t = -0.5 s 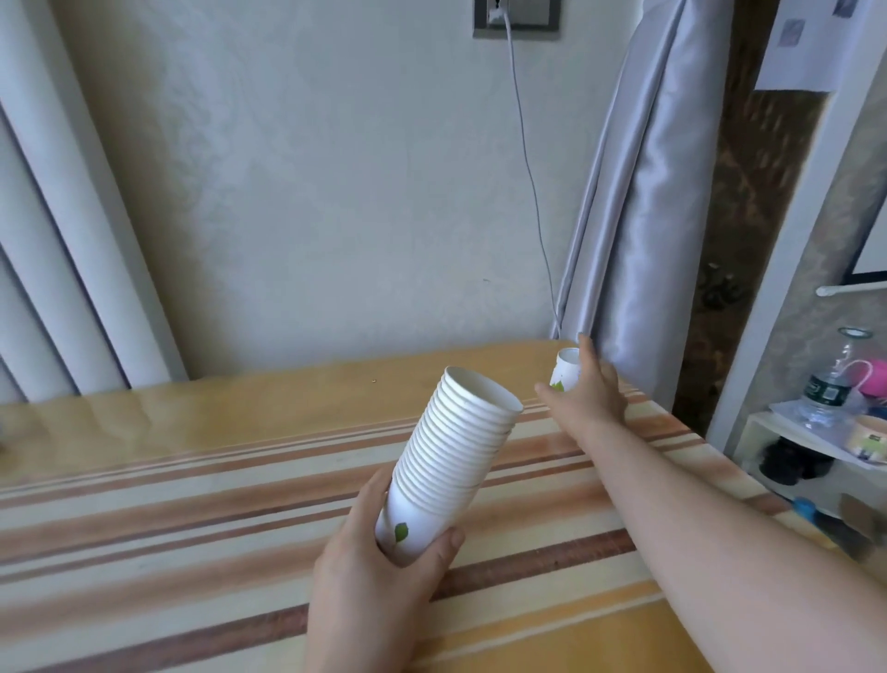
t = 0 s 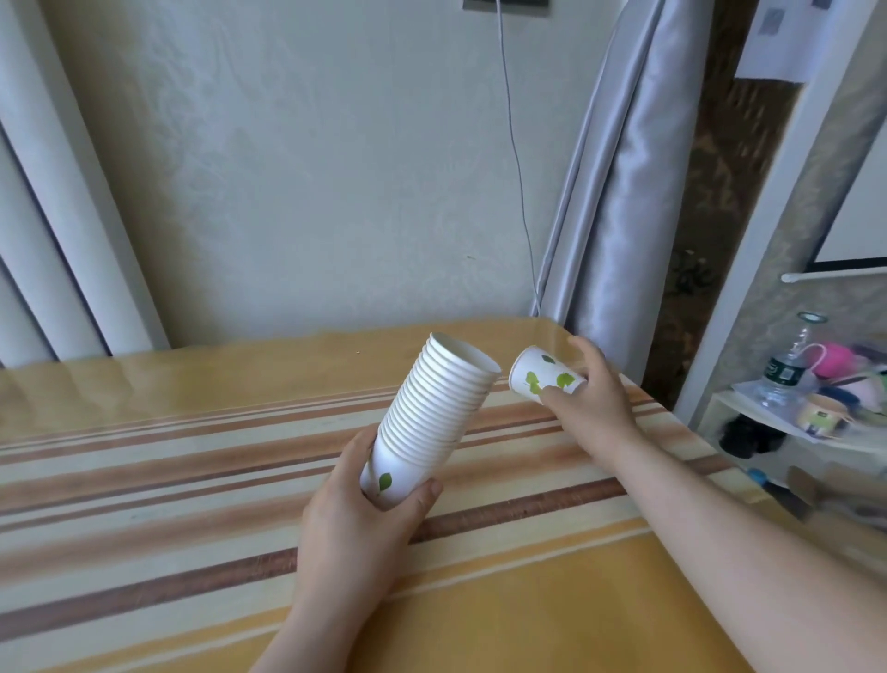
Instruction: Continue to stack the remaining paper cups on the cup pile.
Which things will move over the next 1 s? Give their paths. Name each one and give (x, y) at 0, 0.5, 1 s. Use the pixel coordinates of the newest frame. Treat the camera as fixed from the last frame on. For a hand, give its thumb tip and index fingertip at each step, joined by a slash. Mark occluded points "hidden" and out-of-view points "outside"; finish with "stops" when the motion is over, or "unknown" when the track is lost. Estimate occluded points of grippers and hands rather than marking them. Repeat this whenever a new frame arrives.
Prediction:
white paper cup with green leaf print: (545, 377) (531, 443) (500, 326)
right hand: (545, 392)/(567, 338) (506, 462)/(524, 407) (470, 354)/(522, 298)

